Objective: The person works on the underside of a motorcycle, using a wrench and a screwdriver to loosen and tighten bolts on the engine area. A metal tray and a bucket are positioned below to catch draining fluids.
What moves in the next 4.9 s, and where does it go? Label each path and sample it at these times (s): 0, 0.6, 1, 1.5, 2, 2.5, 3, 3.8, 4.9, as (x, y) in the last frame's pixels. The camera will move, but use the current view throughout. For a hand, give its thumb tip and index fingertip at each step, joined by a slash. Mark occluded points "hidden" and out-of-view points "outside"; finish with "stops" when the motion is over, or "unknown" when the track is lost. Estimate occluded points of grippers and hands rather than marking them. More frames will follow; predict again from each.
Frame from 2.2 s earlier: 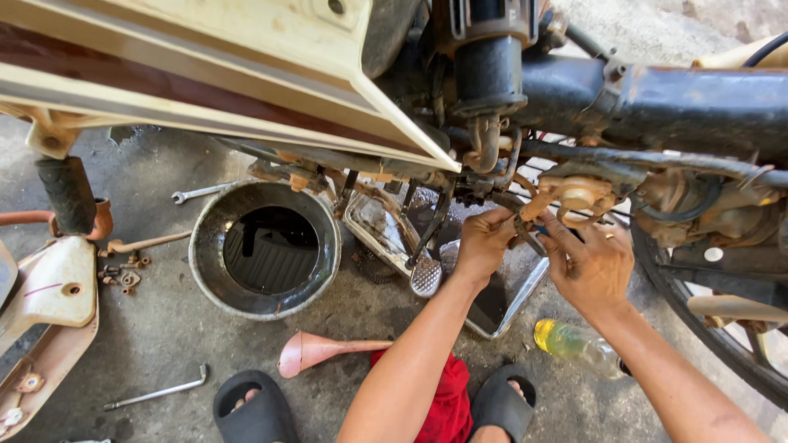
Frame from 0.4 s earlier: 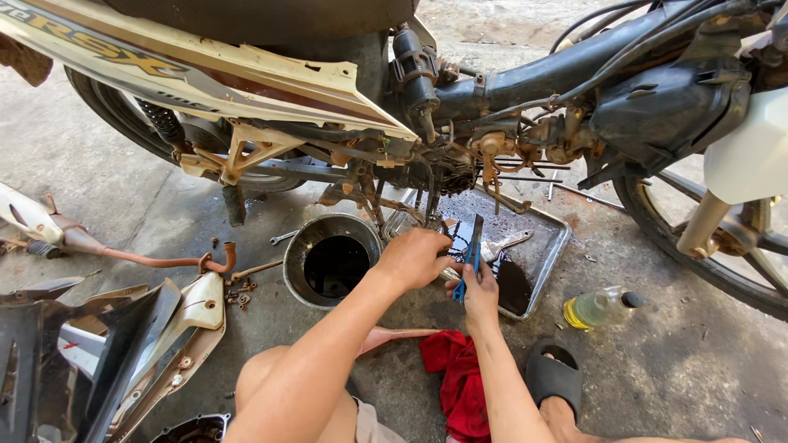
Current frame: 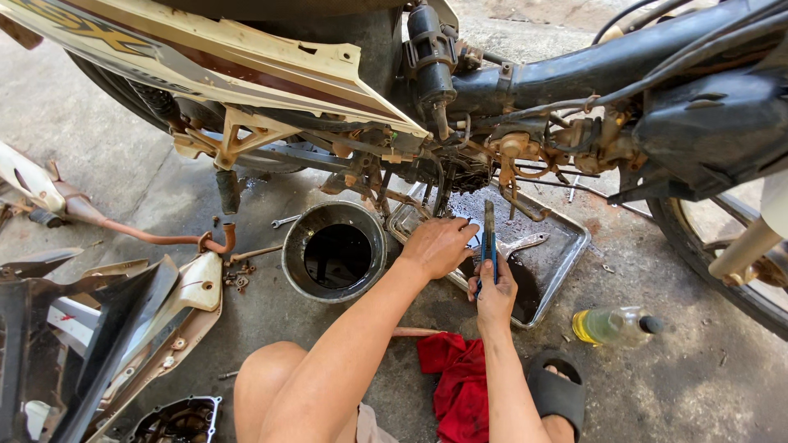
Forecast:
blue utility knife: (488, 246) (489, 207) (492, 216) (499, 214) stops
left hand: (470, 251)/(475, 230) (483, 229)/(497, 210) (483, 240)/(496, 216) (478, 244)/(497, 216) (479, 247)/(498, 214) (478, 248)/(505, 212) (478, 245)/(501, 216) (474, 244)/(502, 213) (471, 238)/(506, 211)
right hand: (490, 258)/(484, 250) (493, 232)/(493, 220) (495, 240)/(498, 228) (502, 237)/(506, 224) (504, 236)/(506, 227) stops

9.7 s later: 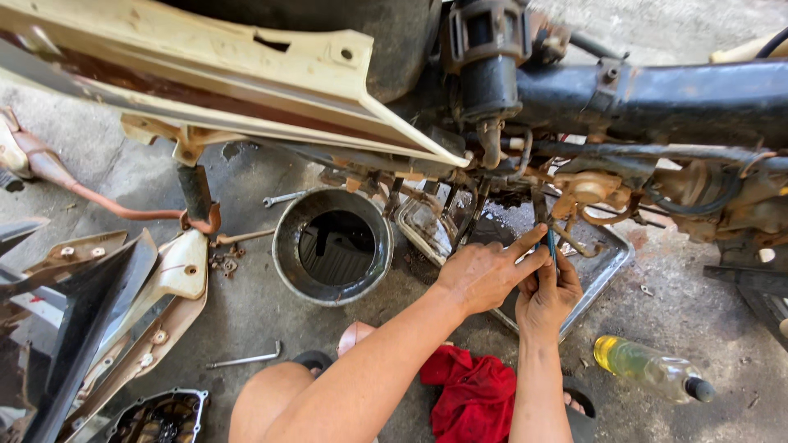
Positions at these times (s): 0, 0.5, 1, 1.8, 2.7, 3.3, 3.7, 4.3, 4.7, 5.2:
blue utility knife: (548, 236) (545, 233) (545, 233) (543, 236) (540, 234) (542, 236) (537, 244) (535, 245) (524, 288) (515, 324)
left hand: (499, 270)/(554, 242) (501, 268)/(552, 239) (498, 271)/(553, 239) (499, 273)/(550, 240) (500, 271)/(550, 240) (501, 271)/(552, 241) (500, 275)/(545, 245) (503, 280)/(527, 257) (519, 285)/(511, 279) (518, 274)/(509, 267)
right hand: (549, 260)/(551, 253) (548, 255)/(549, 248) (546, 257)/(546, 252) (544, 255)/(543, 253) (542, 256)/(544, 250) (542, 258)/(545, 251) (539, 264)/(540, 257) (537, 263)/(538, 253) (517, 287)/(526, 276) (514, 354)/(515, 330)

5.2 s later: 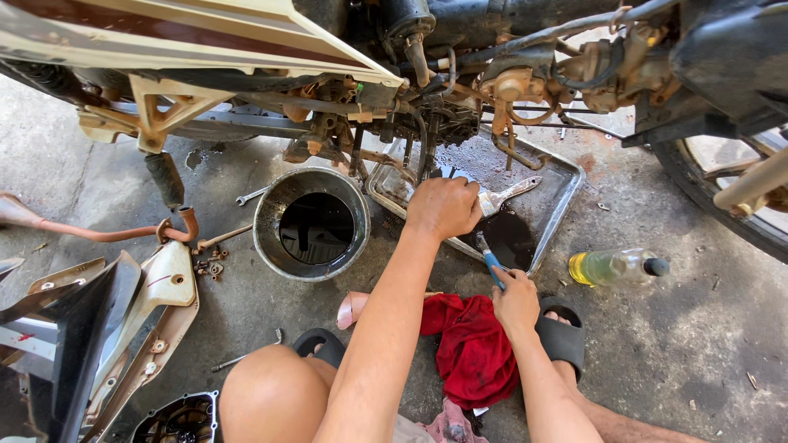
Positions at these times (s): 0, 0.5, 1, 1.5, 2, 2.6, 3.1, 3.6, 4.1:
blue utility knife: (492, 263) (513, 241) (558, 208) (523, 167) (506, 149) (516, 150) (497, 134) stops
left hand: (476, 200)/(468, 198) (463, 220)/(464, 203) (528, 210)/(530, 241) (502, 151)/(516, 164) (492, 138)/(504, 162) (505, 156)/(521, 144) (493, 138)/(511, 154) (489, 133)/(509, 149) (493, 132)/(509, 147)
right hand: (497, 290)/(493, 269) (526, 244)/(525, 244) (577, 242)/(575, 205) (516, 183)/(540, 145) (517, 157)/(530, 161) (515, 164)/(523, 142) (500, 148)/(510, 137) (497, 143)/(502, 130) (498, 142)/(503, 122)

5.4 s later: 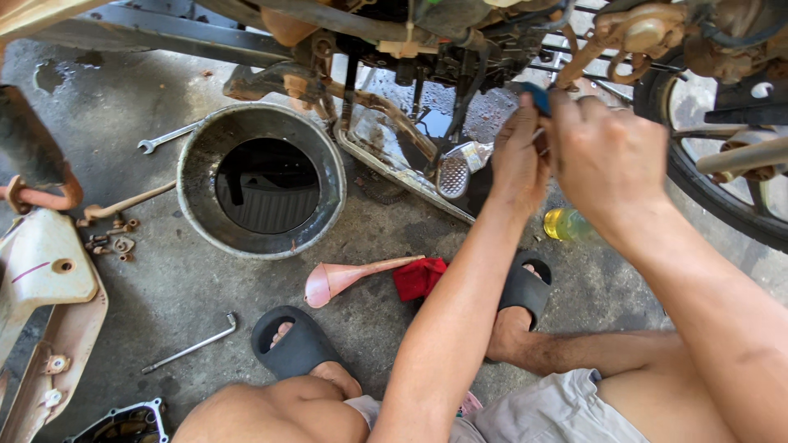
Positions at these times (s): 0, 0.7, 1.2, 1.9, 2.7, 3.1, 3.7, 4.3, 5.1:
blue utility knife: (537, 98) (545, 99) (554, 104) (543, 99) (547, 101) (526, 105) (563, 125) (565, 141) (455, 244)
left hand: (528, 102)/(545, 119) (536, 101)/(545, 109) (539, 103)/(557, 113) (537, 100)/(548, 106) (534, 100)/(552, 103) (515, 104)/(528, 113) (538, 108)/(540, 137) (548, 144)/(559, 144) (418, 196)/(424, 201)
right hand: (552, 109)/(562, 101) (550, 116)/(566, 98) (559, 128)/(576, 102) (542, 116)/(566, 102) (550, 119)/(569, 104) (533, 121)/(547, 108) (566, 146)/(584, 120) (576, 175)/(576, 124) (461, 241)/(451, 242)

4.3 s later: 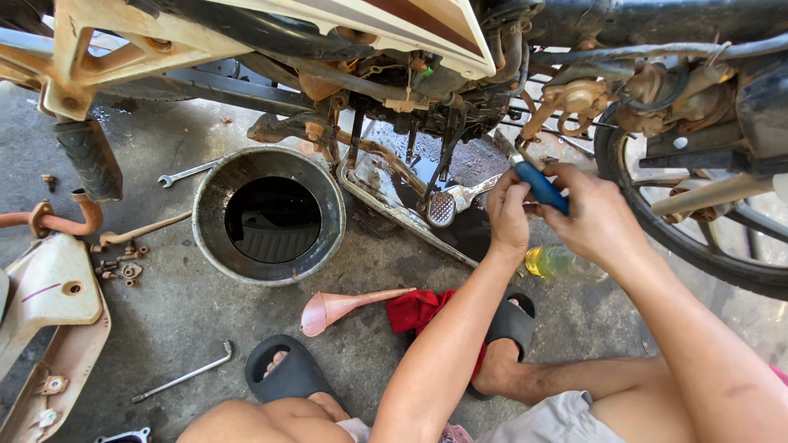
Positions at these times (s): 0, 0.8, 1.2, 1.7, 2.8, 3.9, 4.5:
blue utility knife: (537, 183) (445, 279) (467, 281) (466, 284) (581, 171) (499, 191) (498, 186)
left hand: (523, 186)/(533, 186) (412, 233)/(417, 237) (418, 234)/(420, 239) (417, 237)/(419, 242) (560, 165)/(577, 173) (492, 180)/(509, 167) (501, 167)/(494, 164)
right hand: (547, 210)/(544, 169) (451, 277)/(441, 278) (459, 296)/(474, 277) (457, 304)/(472, 282) (600, 197)/(602, 165) (503, 206)/(506, 194) (481, 209)/(497, 191)

